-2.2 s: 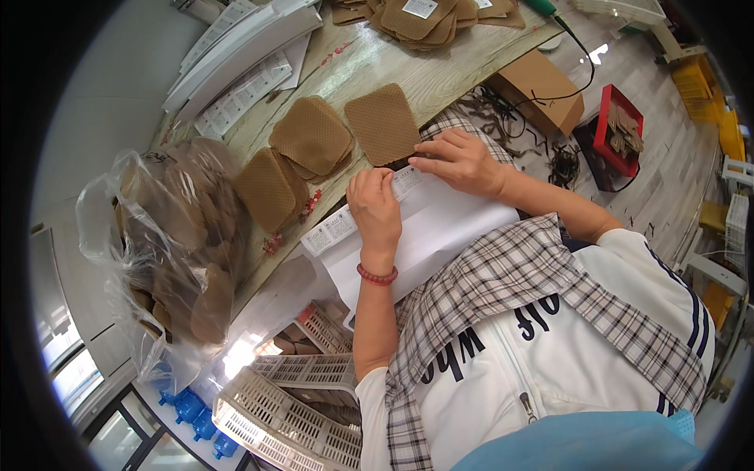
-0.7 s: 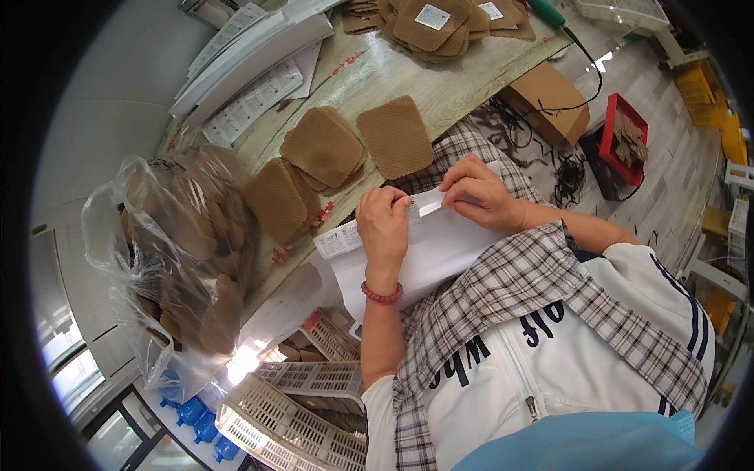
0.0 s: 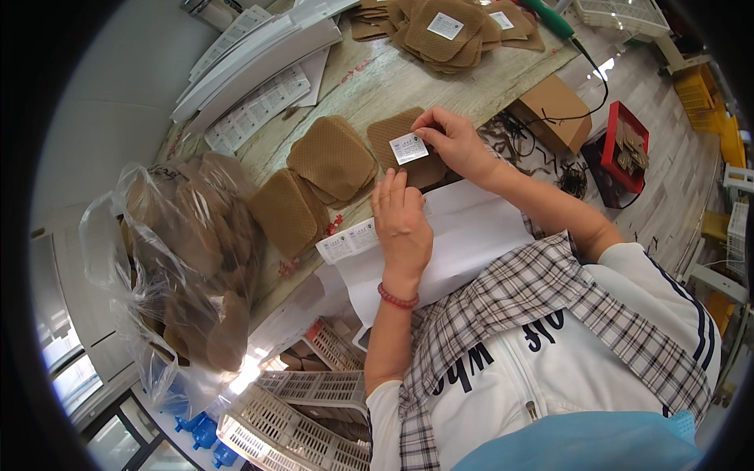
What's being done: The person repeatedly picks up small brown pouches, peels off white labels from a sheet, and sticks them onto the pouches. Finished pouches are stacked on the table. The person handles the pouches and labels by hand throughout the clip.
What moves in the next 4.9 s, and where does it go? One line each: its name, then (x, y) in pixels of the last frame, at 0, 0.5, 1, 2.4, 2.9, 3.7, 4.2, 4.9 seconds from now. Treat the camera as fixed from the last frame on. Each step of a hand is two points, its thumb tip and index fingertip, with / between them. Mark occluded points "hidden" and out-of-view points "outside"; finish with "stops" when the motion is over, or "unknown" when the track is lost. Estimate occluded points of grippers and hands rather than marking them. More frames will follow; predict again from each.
white label backing sheet: (443, 245) (443, 240) (446, 241) (437, 231) (431, 227) (440, 221) (437, 230) (439, 238)
small brown pouch: (406, 147) (406, 147) (406, 147) (399, 139) (400, 132) (467, 26) stops
small white printed label: (408, 147) (407, 146) (410, 145) (400, 146) (403, 132) (468, 22) stops
left hand: (418, 198)/(416, 195) (420, 198)/(418, 195) (421, 198)/(421, 199) (413, 187)/(411, 187) (407, 183)/(405, 184) (411, 166)/(406, 164) (399, 186)/(398, 188) (397, 191)/(397, 192)
right hand: (418, 130)/(417, 128) (419, 132)/(421, 128) (420, 134)/(422, 129) (406, 134)/(408, 130) (394, 122)/(379, 93) (421, 165)/(412, 151) (434, 180)/(421, 174) (435, 191)/(423, 184)

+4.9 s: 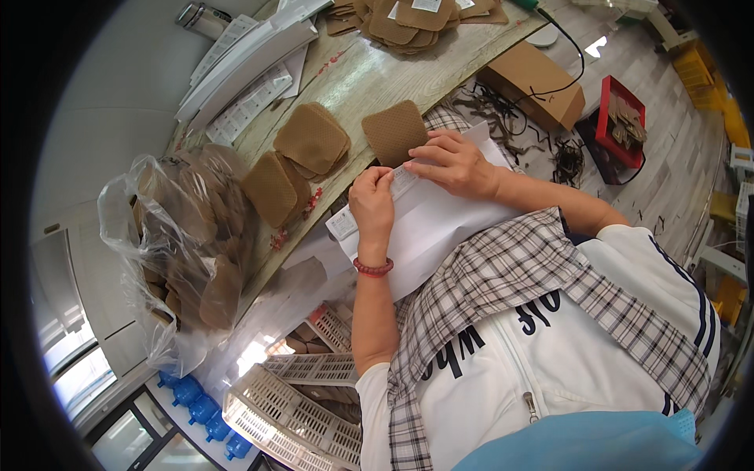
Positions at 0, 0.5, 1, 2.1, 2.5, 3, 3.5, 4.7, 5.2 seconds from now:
white label backing sheet: (429, 219) (426, 217) (427, 219) (440, 215) (448, 209) stops
small brown pouch: (395, 132) (395, 132) (395, 132) (386, 114) (395, 117) stops
small white printed label: (401, 180) (400, 181) (403, 184) (425, 134) (401, 110) (410, 121) (410, 122) (404, 126) (399, 118)
left hand: (388, 173)/(389, 175) (386, 173)/(387, 175) (392, 176)/(395, 180) (377, 133)/(374, 109) (406, 162)/(400, 143) (420, 171)/(412, 147) (422, 172)/(413, 147) (441, 176)/(414, 135) (431, 168)/(404, 131)
right hand: (425, 172)/(411, 165) (421, 170)/(407, 163) (416, 177)/(417, 176) (439, 119)/(438, 122) (405, 94)/(407, 96) (414, 104)/(417, 101) (413, 105)/(417, 101) (415, 113)/(409, 101) (409, 93)/(410, 88)

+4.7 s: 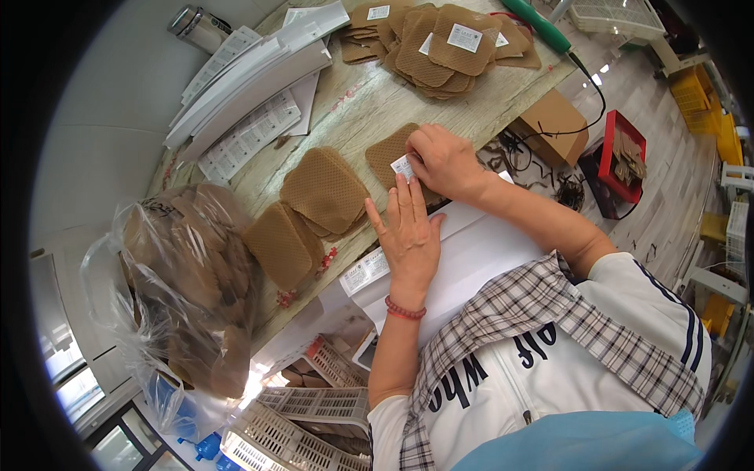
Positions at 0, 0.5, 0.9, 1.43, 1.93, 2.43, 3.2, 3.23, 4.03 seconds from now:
white label backing sheet: (454, 257) (450, 253) (441, 238) (439, 229) (435, 233) (428, 232) (423, 250) (423, 250) (441, 240)
small brown pouch: (401, 162) (397, 162) (389, 156) (387, 150) (378, 145) (377, 114) hidden hidden hidden
small white printed label: (404, 168) (398, 160) (387, 153) (386, 147) (378, 147) (384, 120) hidden hidden hidden
left hand: (440, 217)/(414, 179) (429, 208)/(404, 174) (419, 196)/(393, 165) (416, 188)/(389, 159) (411, 188)/(386, 159) (404, 191)/(378, 162) (384, 227)/(371, 208) (384, 228)/(372, 207) (394, 218)/(390, 211)
right hand: (415, 155)/(410, 143) (408, 134)/(409, 129) (395, 127)/(395, 125) (389, 125)/(391, 124) (382, 151)/(376, 115) (383, 115)/(371, 87) (407, 205)/(400, 194) (407, 205)/(400, 195) (423, 204)/(408, 200)

